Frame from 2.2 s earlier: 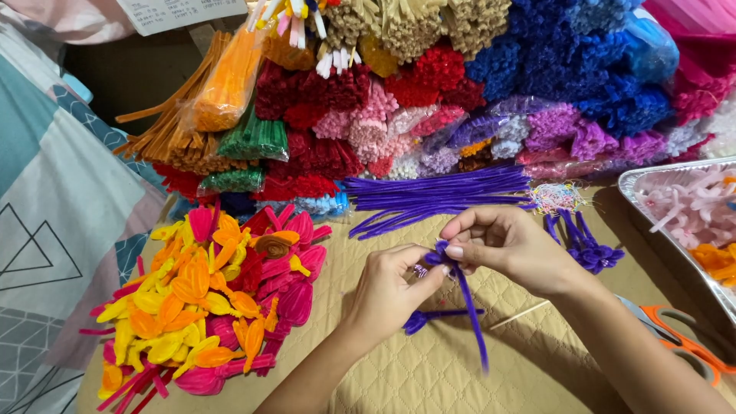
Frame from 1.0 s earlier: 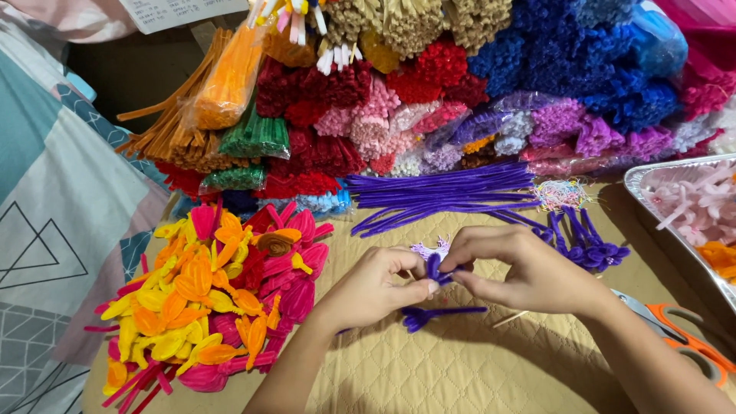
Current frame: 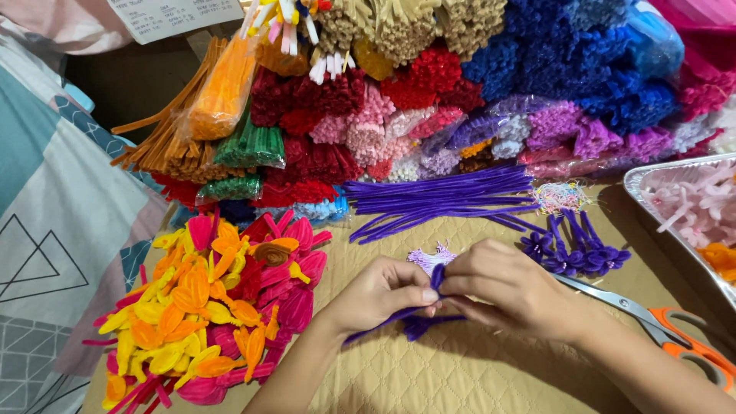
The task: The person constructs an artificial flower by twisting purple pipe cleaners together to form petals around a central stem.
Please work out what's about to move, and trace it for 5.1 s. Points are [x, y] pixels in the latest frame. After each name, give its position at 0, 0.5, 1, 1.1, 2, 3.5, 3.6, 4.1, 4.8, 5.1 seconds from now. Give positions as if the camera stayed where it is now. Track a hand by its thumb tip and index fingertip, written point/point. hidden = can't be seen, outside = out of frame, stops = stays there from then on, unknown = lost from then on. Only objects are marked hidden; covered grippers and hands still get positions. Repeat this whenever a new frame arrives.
purple pipe cleaner flower: [435, 287] [447, 290] [439, 277] [442, 273] [414, 257] [417, 265] [419, 267] [429, 281] [429, 279] [433, 268]
left hand: [437, 297]/[433, 305] [438, 289]/[435, 287] [445, 287]/[440, 301] [444, 286]/[438, 292] [421, 264]/[426, 261] [423, 268]/[422, 282] [425, 275]/[427, 285] [434, 292]/[431, 303] [435, 291]/[440, 290] [434, 279]/[435, 278]
right hand: [449, 305]/[443, 287] [447, 278]/[461, 292] [460, 298]/[448, 283] [455, 292]/[457, 282] [433, 239]/[417, 234] [452, 272]/[433, 261] [456, 277]/[435, 265] [456, 274]/[445, 259] [444, 265]/[446, 254] [442, 260]/[437, 258]

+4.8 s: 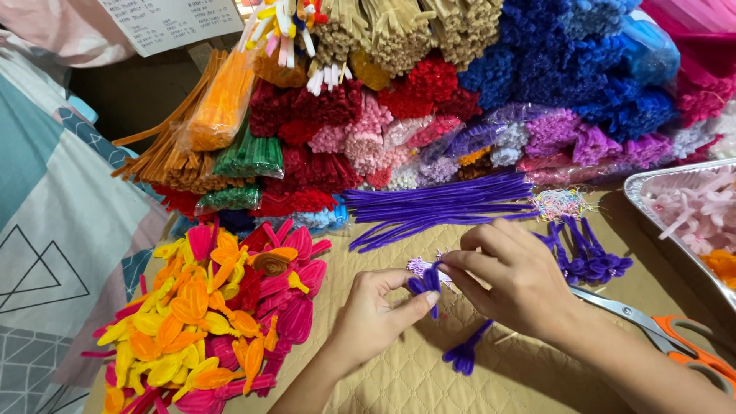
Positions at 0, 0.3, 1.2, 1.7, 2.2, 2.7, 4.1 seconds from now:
purple pipe cleaner flower: [429, 282] [432, 271] [426, 289] [429, 273] [428, 277] [431, 323] [414, 298]
left hand: [435, 293]/[440, 293] [434, 282]/[434, 281] [430, 300]/[437, 291] [429, 289]/[430, 289] [437, 290]/[442, 285] [432, 339]/[426, 339] [424, 308]/[425, 318]
right hand: [443, 268]/[445, 257] [441, 263]/[437, 262] [438, 274]/[431, 274] [450, 266]/[436, 243] [438, 268]/[429, 249] [443, 341]/[442, 324] [437, 314]/[427, 300]

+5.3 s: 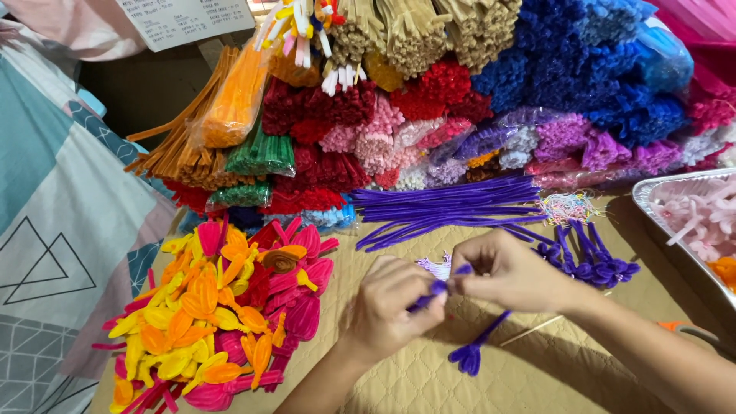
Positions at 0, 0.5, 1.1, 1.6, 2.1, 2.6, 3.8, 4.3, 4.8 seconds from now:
purple pipe cleaner flower: [437, 290] [430, 282] [415, 259] [426, 271] [424, 270] [418, 267] [434, 254] [429, 261] [409, 264]
left hand: [444, 294]/[432, 297] [440, 291]/[439, 294] [420, 266]/[415, 270] [432, 272]/[431, 283] [430, 269]/[423, 280] [423, 266]/[421, 276] [433, 270]/[428, 271] [447, 282]/[433, 267] [424, 265]/[418, 268]
right hand: [452, 285]/[462, 294] [429, 274]/[428, 276] [446, 275]/[440, 280] [443, 288]/[433, 274] [448, 297]/[441, 278] [449, 280]/[432, 268] [445, 265]/[438, 261] [442, 274]/[432, 273] [427, 299]/[426, 291]

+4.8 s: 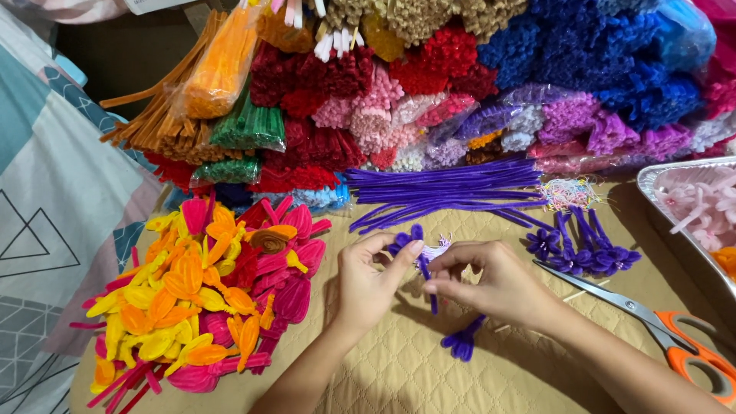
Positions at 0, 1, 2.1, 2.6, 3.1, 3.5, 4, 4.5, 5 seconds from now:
purple pipe cleaner flower: [415, 251] [422, 247] [415, 325] stops
left hand: [428, 252]/[421, 255] [438, 251]/[437, 248] unknown
right hand: [429, 286]/[428, 278] [436, 264]/[428, 265] [471, 223]/[468, 218] [450, 209]/[448, 206] [444, 216]/[442, 215] [485, 196]/[483, 189] [509, 189]/[503, 182] [502, 208]/[497, 199] [479, 241]/[466, 235]

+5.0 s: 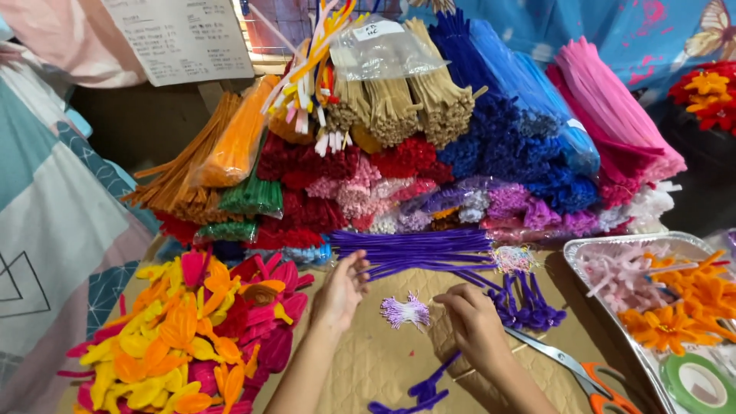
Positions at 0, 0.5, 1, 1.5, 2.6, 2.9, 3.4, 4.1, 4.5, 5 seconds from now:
small pinch of flower stamens: hidden hidden [410, 297] [416, 298] [415, 296] [418, 296] [413, 304] [424, 303] [426, 305] [412, 299]
left hand: [355, 258]/[364, 254] [372, 268]/[380, 265] [381, 275]/[386, 272] [419, 297]/[417, 293] [415, 295]/[418, 294] [424, 296]/[423, 294] [416, 295]/[415, 294] [428, 311]/[430, 308] [428, 316]/[431, 311] [412, 293]/[417, 295]
right hand: [449, 305]/[436, 300] [415, 321]/[416, 319] [417, 310]/[416, 303] [417, 311]/[415, 308] [417, 302]/[405, 310] [418, 305]/[412, 313] [414, 322]/[407, 324] [427, 304]/[423, 304] [430, 302]/[427, 304] [421, 307]/[415, 302]

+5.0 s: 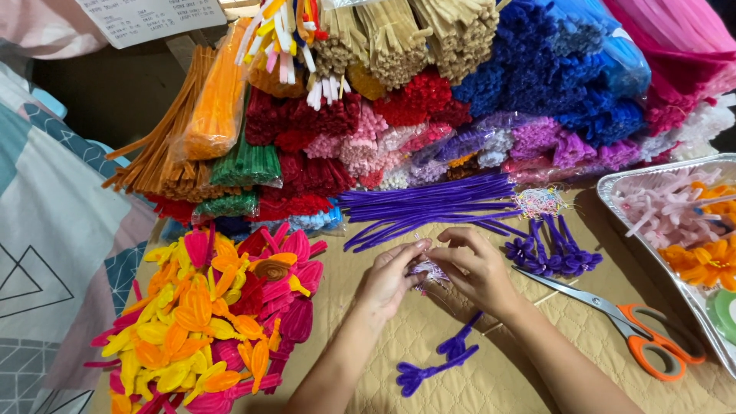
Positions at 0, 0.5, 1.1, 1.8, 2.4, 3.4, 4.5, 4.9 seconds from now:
purple pipe cleaner flower: [423, 373] [423, 373] [423, 373] [423, 373] [423, 373] [399, 253] [414, 256] [422, 257]
small pinch of flower stamens: [425, 250] [434, 242] [438, 246] [415, 245] [412, 244] [426, 245] [425, 259] [415, 264]
left hand: [424, 244]/[431, 245] [433, 245]/[431, 242] [439, 254]/[433, 245] [415, 244]/[419, 248] [416, 242]/[418, 245] [405, 266]/[401, 264] [420, 261]/[419, 266] [417, 265]/[417, 265]
right hand: [436, 257]/[428, 253] [436, 248]/[435, 248] [441, 255]/[440, 254] [421, 251]/[425, 247] [422, 249]/[422, 249] [434, 243]/[431, 241] [433, 262]/[432, 257] [455, 256]/[449, 255]

